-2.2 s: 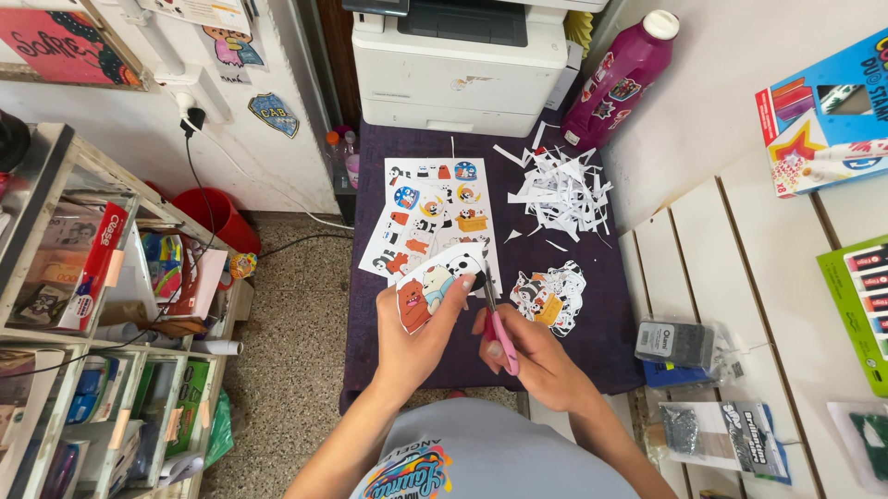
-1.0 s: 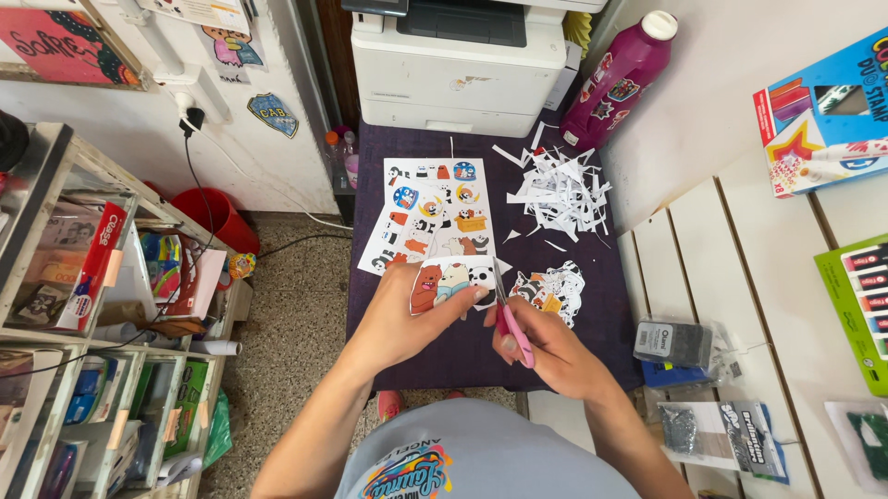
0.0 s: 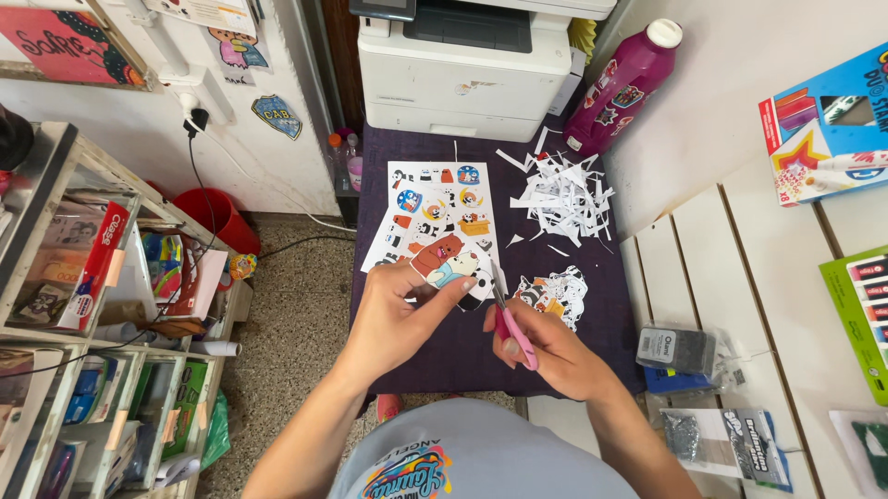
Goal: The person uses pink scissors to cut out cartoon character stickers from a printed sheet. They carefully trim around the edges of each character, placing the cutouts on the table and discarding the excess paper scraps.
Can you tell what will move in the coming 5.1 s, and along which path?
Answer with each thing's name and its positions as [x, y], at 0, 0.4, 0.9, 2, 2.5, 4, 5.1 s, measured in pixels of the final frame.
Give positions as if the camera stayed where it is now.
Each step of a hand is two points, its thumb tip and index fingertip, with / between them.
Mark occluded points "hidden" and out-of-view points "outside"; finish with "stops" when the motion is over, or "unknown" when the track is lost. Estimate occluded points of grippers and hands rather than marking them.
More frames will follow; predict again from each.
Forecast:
pink scissors: [511, 323] [513, 327] [512, 329] [510, 325] [509, 328] [535, 311] [579, 179]
small three-bear sticker with pale blue detail: [452, 266] [461, 278] [460, 284] [467, 288] [463, 300] [500, 280] [529, 158]
left hand: [464, 282]/[447, 307] [466, 294]/[440, 319] [470, 303]/[447, 328] [472, 305]/[450, 323] [471, 318]/[450, 332] [483, 264]/[470, 300] [518, 158]/[516, 174]
right hand: [503, 340]/[487, 336] [508, 345]/[499, 346] [504, 348]/[504, 353] [503, 343]/[500, 349] [504, 348]/[495, 343] [528, 322]/[533, 337] [577, 198]/[577, 186]

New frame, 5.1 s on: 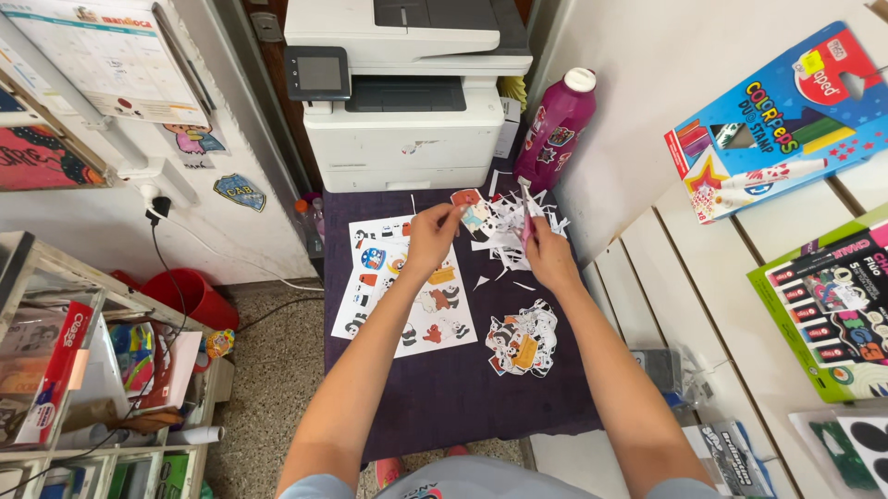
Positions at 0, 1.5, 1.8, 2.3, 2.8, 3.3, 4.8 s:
pink scissors: [527, 219] [531, 337] [492, 367] [529, 361] [503, 408] [507, 397] [498, 398]
small three-bear sticker with pale blue detail: [472, 211] [502, 345] [502, 345] [502, 345] hidden hidden hidden
partial sheet of bear stickers: [373, 286] [347, 293] [351, 250] [427, 291] [444, 300] [440, 303] [449, 328]
left hand: [465, 209]/[466, 223] [316, 322]/[310, 295] [320, 316]/[302, 291] [376, 346]/[365, 316] [386, 356]/[379, 323] [400, 376]/[386, 325] [403, 401]/[422, 337]
right hand: [529, 237]/[528, 226] [529, 357]/[524, 329] [495, 385]/[478, 360] [515, 384]/[502, 358] [497, 429]/[479, 416] [506, 421]/[487, 409] [500, 418]/[486, 415]

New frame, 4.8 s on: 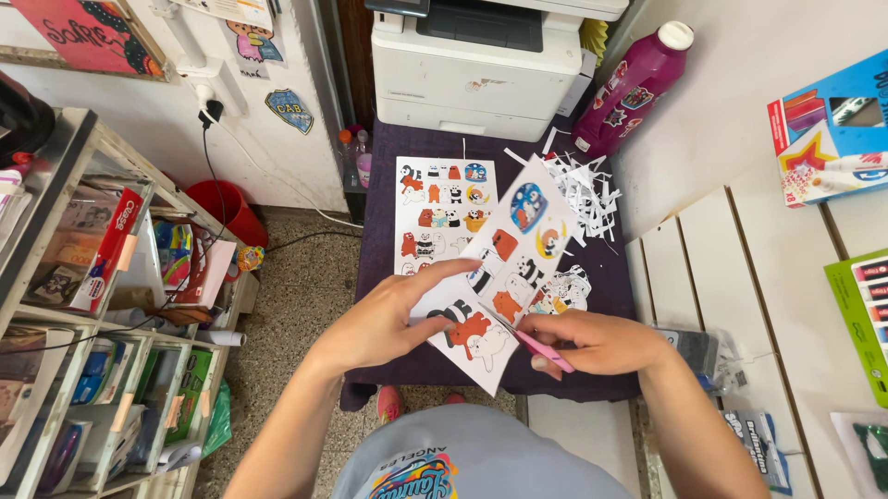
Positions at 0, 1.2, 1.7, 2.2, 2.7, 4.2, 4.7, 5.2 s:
pink scissors: [533, 342] [503, 340] [490, 328] [519, 311] [498, 309] [516, 318] [523, 305] [520, 303]
partial sheet of bear stickers: [508, 259] [508, 271] [492, 266] [435, 253] [434, 239] stops
paper cutout of three stacked bears: hidden hidden hidden [483, 301] [467, 276] [474, 262] [483, 262] [477, 258]
left hand: [448, 322]/[478, 263] [457, 347]/[489, 263] [450, 334]/[475, 256] [428, 292]/[417, 252] [472, 284]/[477, 267] [486, 276]/[488, 304] [504, 281]/[495, 333] [493, 278]/[477, 334]
right hand: [532, 361]/[517, 357] [500, 355]/[489, 352] [485, 345]/[480, 335] [505, 331]/[505, 311] [475, 324]/[482, 301] [504, 329]/[487, 323] [510, 315]/[503, 331] [511, 317]/[495, 315]

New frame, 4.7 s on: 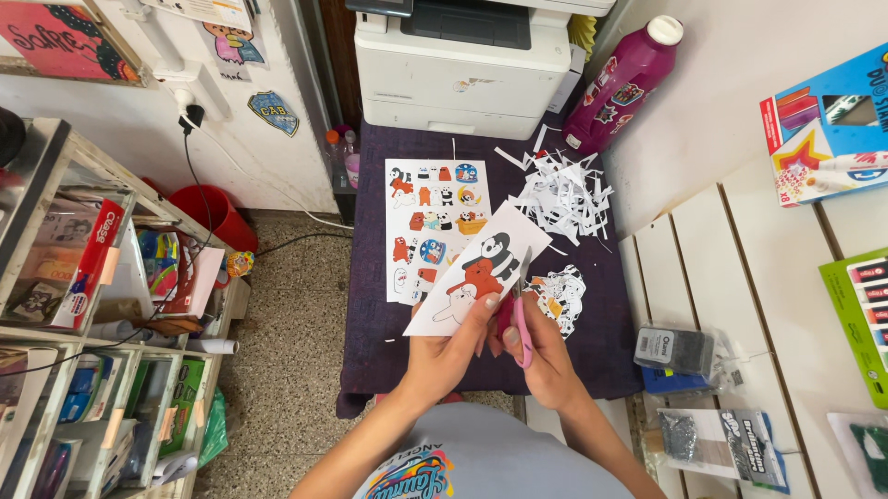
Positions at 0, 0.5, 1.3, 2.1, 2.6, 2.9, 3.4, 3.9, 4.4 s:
pink scissors: [520, 315] [517, 313] [523, 334] [524, 337] [533, 330] [541, 331] [540, 317] [542, 318] [513, 325]
paper cutout of three stacked bears: [479, 274] [472, 271] [470, 292] [473, 304] [483, 294] [503, 293] [495, 286] [491, 288] [452, 279]
left hand: [501, 294]/[494, 348] [490, 291]/[475, 349] [473, 318]/[487, 301] [472, 332]/[482, 326] [487, 323]/[475, 335] [514, 325]/[508, 377] [496, 314]/[490, 361] [480, 301]/[469, 363] [471, 285]/[479, 327]
right hand: [508, 326]/[501, 341] [509, 328]/[492, 325] [515, 355]/[505, 345] [518, 356]/[500, 347] [524, 351]/[512, 353] [524, 331]/[506, 332] [529, 329]/[512, 331] [534, 328]/[507, 324] [505, 342]/[486, 330]

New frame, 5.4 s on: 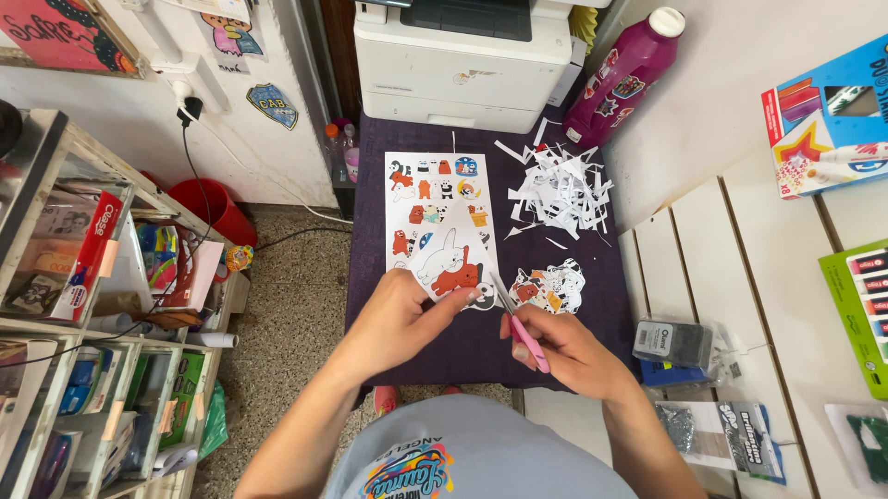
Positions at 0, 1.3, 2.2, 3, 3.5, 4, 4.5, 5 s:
pink scissors: [519, 326] [517, 328] [525, 336] [529, 346] [514, 342] [517, 340] [528, 344] [527, 341]
paper cutout of three stacked bears: [457, 273] [477, 271] [474, 285] [474, 294] [472, 281] [472, 283] [478, 291] [480, 294]
left hand: [478, 281]/[441, 313] [484, 302]/[453, 329] [479, 294]/[466, 328] [497, 353]/[505, 334] [488, 358]/[500, 302] [483, 299]/[459, 338] [495, 302]/[486, 345] [496, 305]/[486, 337]
right hand: [512, 349]/[512, 351] [511, 349]/[505, 349] [527, 356]/[498, 323] [534, 373]/[509, 378] [519, 364]/[495, 311] [516, 367]/[495, 372] [520, 368]/[497, 356] [516, 356]/[504, 351]

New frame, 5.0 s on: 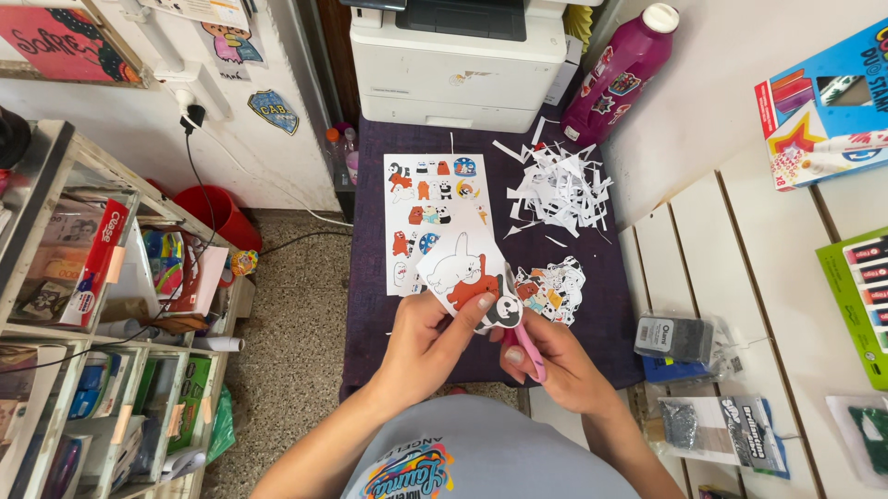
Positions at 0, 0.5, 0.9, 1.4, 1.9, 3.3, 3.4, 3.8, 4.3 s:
paper cutout of three stacked bears: [472, 288] [472, 292] [464, 305] [478, 302] [488, 303] [488, 317] [485, 321] [462, 324] [475, 324]
left hand: [488, 299]/[479, 331] [474, 308]/[466, 326] [464, 315]/[419, 345] [482, 318]/[447, 350] [480, 289]/[471, 315] [477, 305]/[447, 336] [475, 307]/[452, 337] [458, 297]/[419, 335] [474, 299]/[446, 335]
right hand: [510, 351]/[499, 346] [515, 361]/[515, 365] [520, 368]/[495, 335] [514, 367]/[507, 375] [518, 361]/[515, 364] [513, 358]/[517, 361] [515, 360]/[518, 361] [519, 367]/[515, 363] [509, 355]/[510, 362]

